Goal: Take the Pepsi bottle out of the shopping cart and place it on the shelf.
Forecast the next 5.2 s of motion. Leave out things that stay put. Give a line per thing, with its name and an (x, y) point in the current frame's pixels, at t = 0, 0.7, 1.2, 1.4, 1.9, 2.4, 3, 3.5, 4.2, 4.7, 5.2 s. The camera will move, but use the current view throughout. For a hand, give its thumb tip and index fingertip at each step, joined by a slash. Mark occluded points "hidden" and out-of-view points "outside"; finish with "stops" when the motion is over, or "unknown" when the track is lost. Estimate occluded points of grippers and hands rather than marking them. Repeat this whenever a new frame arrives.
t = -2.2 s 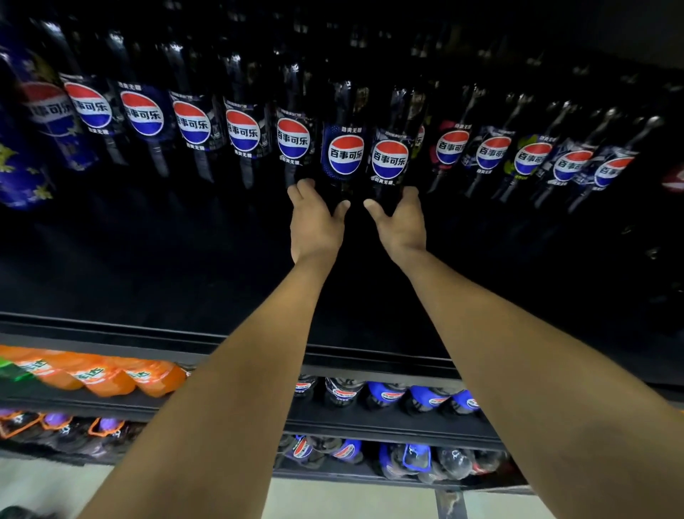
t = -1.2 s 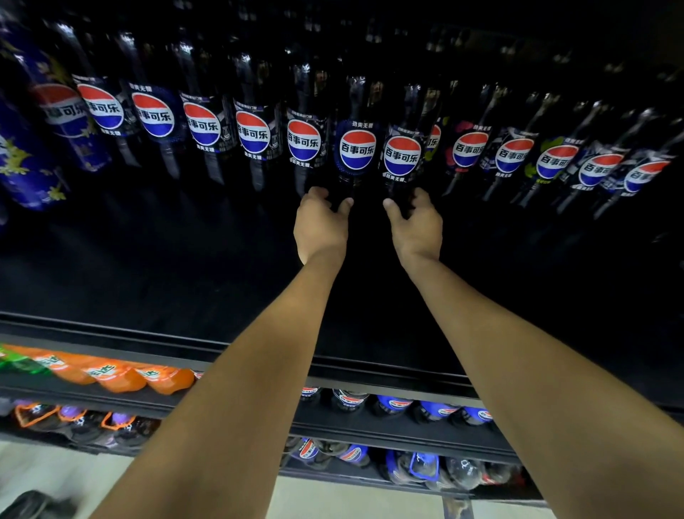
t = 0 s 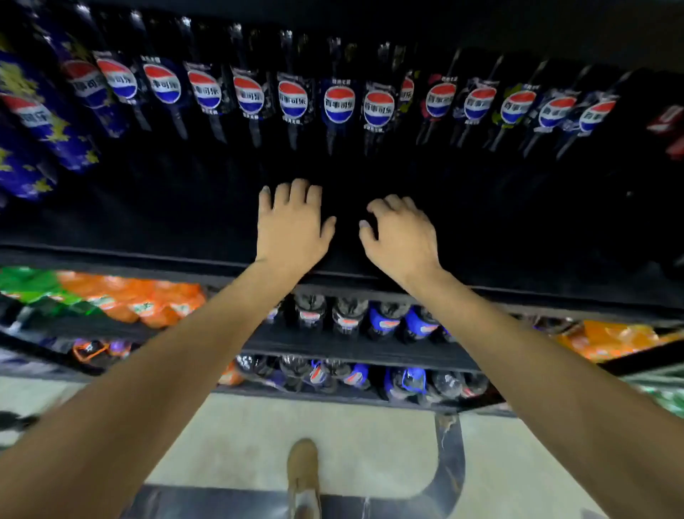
Pepsi bottle with lime-green label: hidden hidden hidden outside outside outside outside outside outside outside (337, 325)
Pepsi bottle with black label: hidden hidden hidden outside outside outside outside outside outside (32, 390) (408, 309)
left hand: (330, 217)/(310, 188) (192, 516)/(162, 488) outside outside outside outside outside outside outside outside (371, 357)/(326, 325)
right hand: (364, 218)/(372, 206) (237, 493)/(249, 464) outside outside outside outside outside outside outside outside/(37, 372) (387, 324)/(397, 295)

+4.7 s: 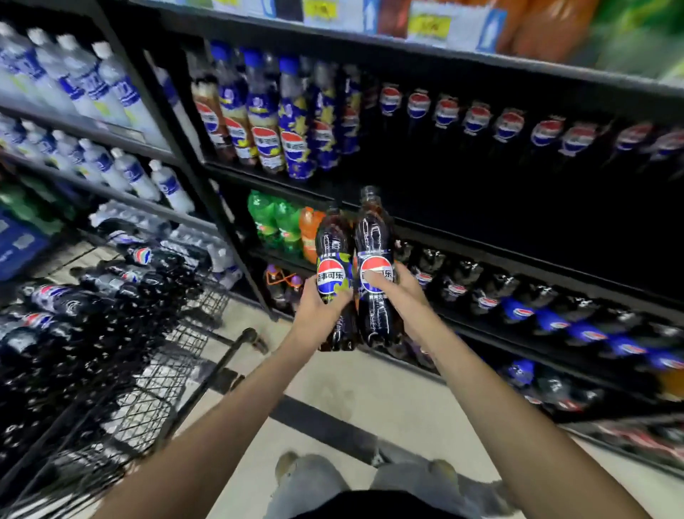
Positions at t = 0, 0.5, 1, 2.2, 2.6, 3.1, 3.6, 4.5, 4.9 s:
Pepsi bottle with lime-green label: (333, 276) (564, 281) (659, 232) (632, 202) (634, 169) (630, 153) (624, 147) (628, 148) (629, 149)
Pepsi bottle with black label: (375, 270) (623, 282) outside (681, 215) (677, 181) (670, 160) (659, 155) (664, 154) (668, 156)
left hand: (348, 290)/(334, 279) (573, 300)/(537, 278) (658, 256)/(624, 210) (602, 244)/(576, 217) (606, 210)/(583, 183) (602, 191)/(577, 170) (590, 189)/(569, 173) (588, 185)/(571, 178) (596, 188)/(573, 177)
right hand: (360, 274)/(368, 263) (594, 281)/(592, 270) outside (632, 241)/(660, 228) (629, 208)/(654, 197) (626, 186)/(651, 176) (619, 188)/(648, 175) (626, 189)/(642, 181) (621, 190)/(640, 185)

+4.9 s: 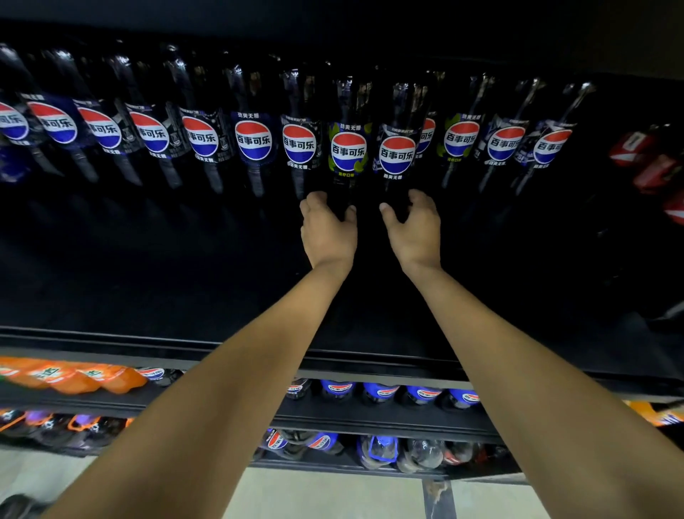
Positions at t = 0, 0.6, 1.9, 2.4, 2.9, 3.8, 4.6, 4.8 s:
left hand: (353, 205)/(327, 195) (233, 316)/(216, 275) unknown
right hand: (383, 203)/(409, 191) (277, 311)/(297, 285) unknown

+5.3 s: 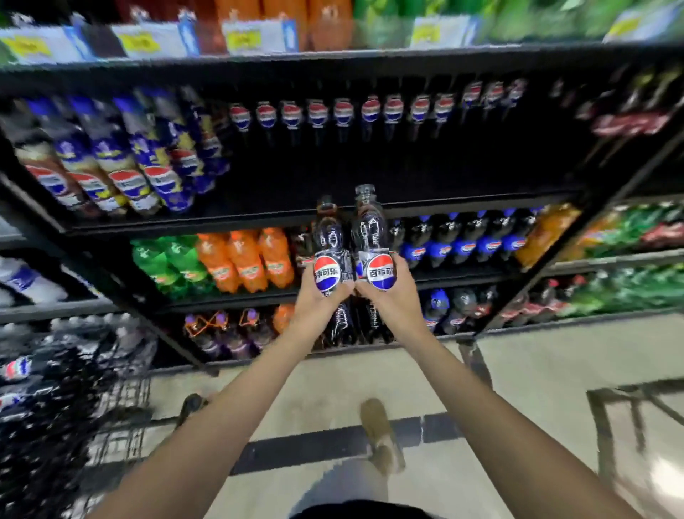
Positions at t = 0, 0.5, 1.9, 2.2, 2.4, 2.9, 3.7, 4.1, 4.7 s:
Pepsi bottle with black label: (330, 271) (482, 203) (503, 147) (494, 138) (483, 127) (469, 110) stops
Pepsi bottle with black label: (374, 268) (527, 206) (535, 147) (524, 137) (513, 126) (493, 108) (485, 103) (485, 103) (494, 104)
left hand: (351, 285)/(331, 264) (496, 216)/(476, 197) (505, 171)/(480, 153) (496, 162)/(472, 147) (484, 153)/(462, 136) (470, 136)/(448, 124) (464, 130)/(448, 125) (462, 130)/(449, 124) (463, 147)/(445, 142)
right hand: (356, 285)/(373, 262) (503, 219)/(519, 206) (518, 169)/(530, 150) (509, 160)/(520, 143) (498, 151)/(511, 134) (478, 134)/(492, 119) (475, 128)/(489, 112) (474, 128)/(488, 116) (485, 138)/(491, 136)

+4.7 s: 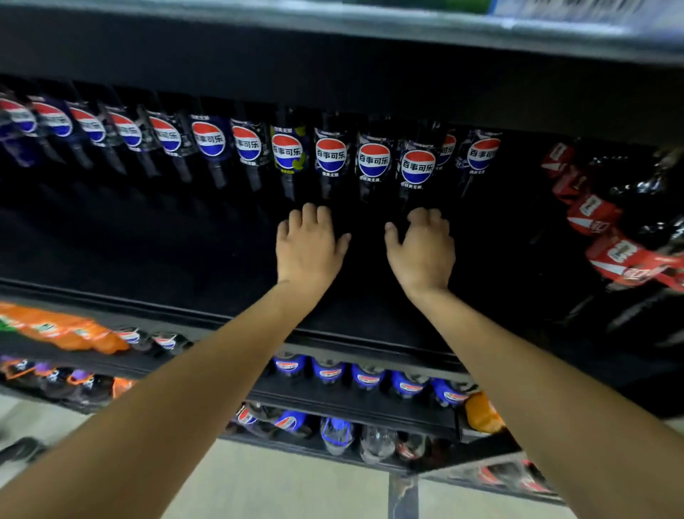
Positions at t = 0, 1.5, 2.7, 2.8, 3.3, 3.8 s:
left hand: (344, 230)/(320, 212) outside outside outside outside outside
right hand: (392, 220)/(412, 217) outside outside outside outside outside

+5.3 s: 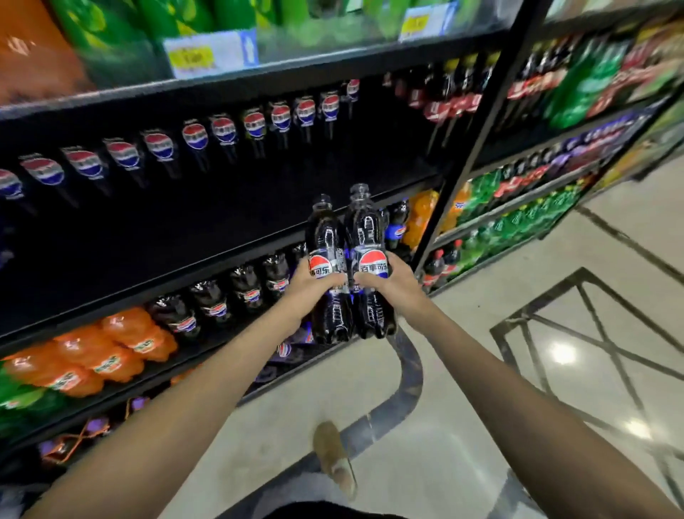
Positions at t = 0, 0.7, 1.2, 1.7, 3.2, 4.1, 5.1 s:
Pepsi bottle with black label: (327, 266) (385, 147) (379, 135) (379, 135) (362, 102) stops
Pepsi bottle with black label: (370, 263) (420, 138) (405, 130) (405, 131) (379, 97) (375, 93) (386, 94)
left hand: (347, 276)/(328, 260) (399, 153)/(363, 144) (385, 144)/(348, 132) (383, 147)/(349, 134) (361, 133)/(337, 120) (352, 132)/(340, 123) (340, 188)/(321, 185)
right hand: (352, 277)/(363, 259) (401, 153)/(408, 139) (388, 151)/(392, 128) (388, 150)/(392, 125) (367, 120)/(379, 111) (368, 122)/(378, 109) (353, 174)/(352, 166)

